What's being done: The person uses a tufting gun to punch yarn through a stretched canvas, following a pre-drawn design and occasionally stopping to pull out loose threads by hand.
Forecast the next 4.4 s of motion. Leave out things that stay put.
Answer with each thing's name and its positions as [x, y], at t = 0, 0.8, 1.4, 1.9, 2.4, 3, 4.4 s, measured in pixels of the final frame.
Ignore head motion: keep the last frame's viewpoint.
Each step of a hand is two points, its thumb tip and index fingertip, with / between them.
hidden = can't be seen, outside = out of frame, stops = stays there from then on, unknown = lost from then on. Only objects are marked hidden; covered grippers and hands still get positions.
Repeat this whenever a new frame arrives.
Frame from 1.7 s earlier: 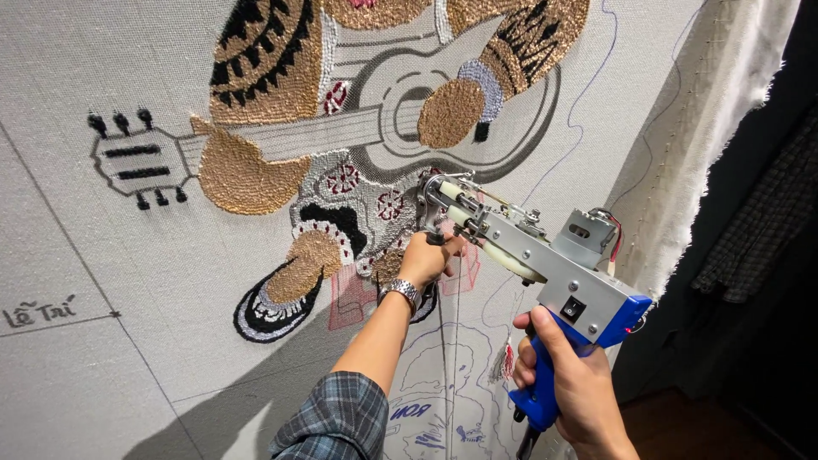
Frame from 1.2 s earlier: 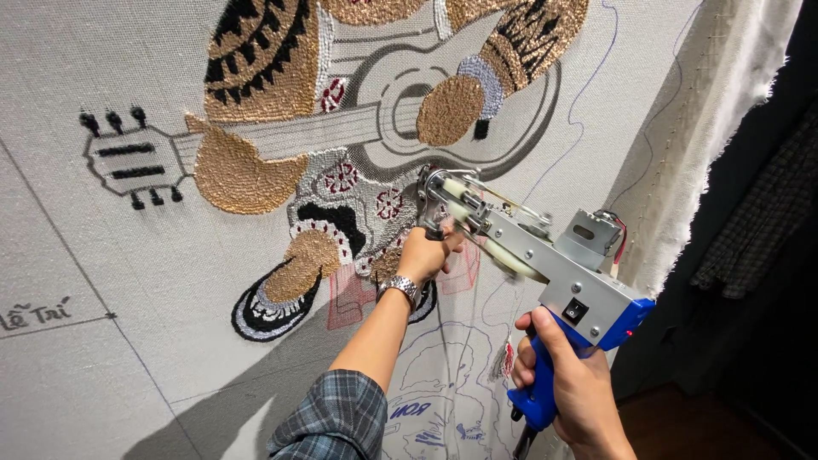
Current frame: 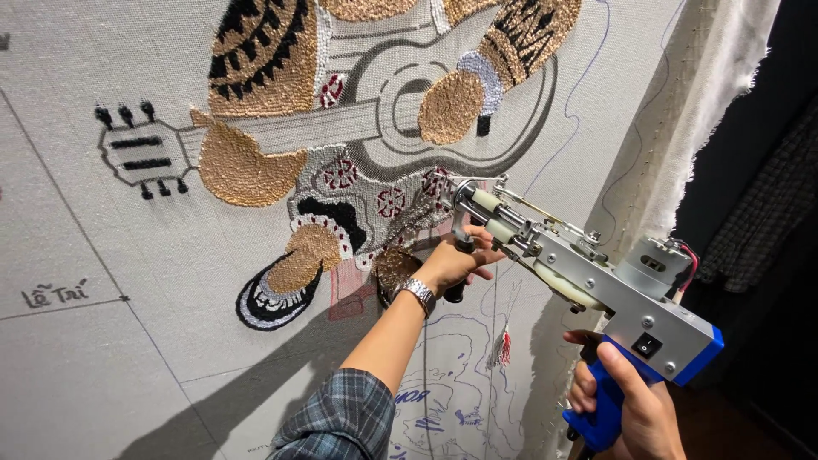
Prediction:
silver and blue tufting gun: [598, 286] [632, 295] [635, 296] [628, 297] [631, 298] [630, 300] [636, 303]
left hand: [499, 252]/[483, 246] [447, 196]/[431, 197] [426, 177]/[423, 180] [440, 185]/[426, 188] [440, 196]/[433, 198] stops
right hand: [607, 344]/[570, 339] [649, 362]/[606, 353] [654, 362]/[607, 351] [648, 363]/[603, 353] [653, 365]/[605, 353] [654, 369]/[605, 359] [663, 374]/[611, 364]

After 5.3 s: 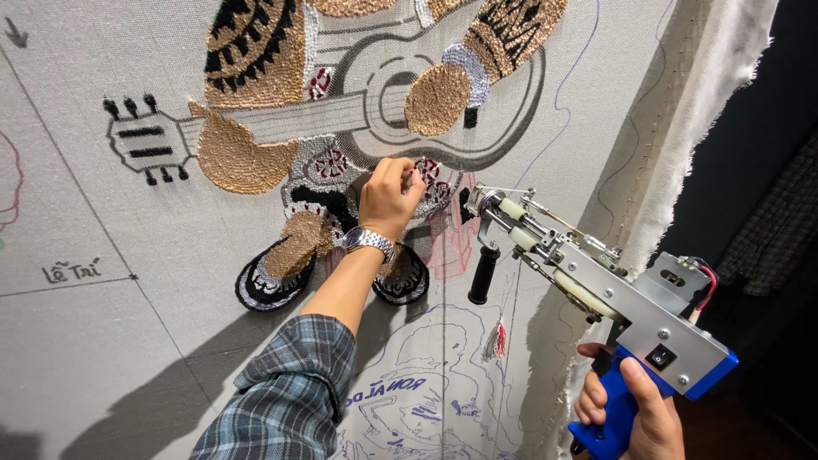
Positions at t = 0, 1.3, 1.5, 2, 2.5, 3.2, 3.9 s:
silver and blue tufting gun: [610, 291] [612, 292] [612, 294] [612, 294] [601, 295] [558, 306] [489, 340]
left hand: [417, 173]/[411, 169] [440, 195]/[426, 201] [440, 188]/[416, 182] [440, 203]/[424, 201] [441, 236]/[435, 239] [455, 295]/[455, 287] [394, 352]/[393, 349]
right hand: [627, 357]/[586, 351] [633, 361]/[589, 352] [632, 362]/[594, 356] [635, 360]/[593, 356] [626, 362]/[590, 355] [586, 362]/[556, 361] [545, 375]/[517, 380]

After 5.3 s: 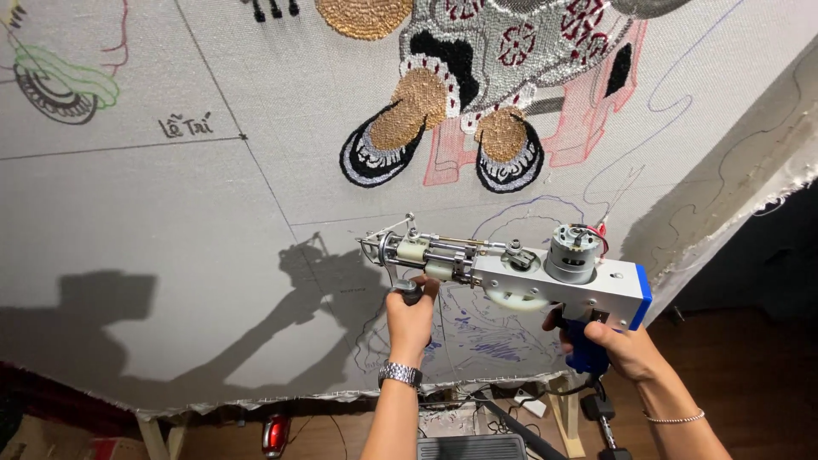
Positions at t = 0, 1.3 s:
silver and blue tufting gun: [534, 284] [686, 276]
left hand: [434, 282]/[431, 285] [561, 253]/[559, 252]
right hand: [592, 329]/[559, 312] [712, 340]/[683, 334]

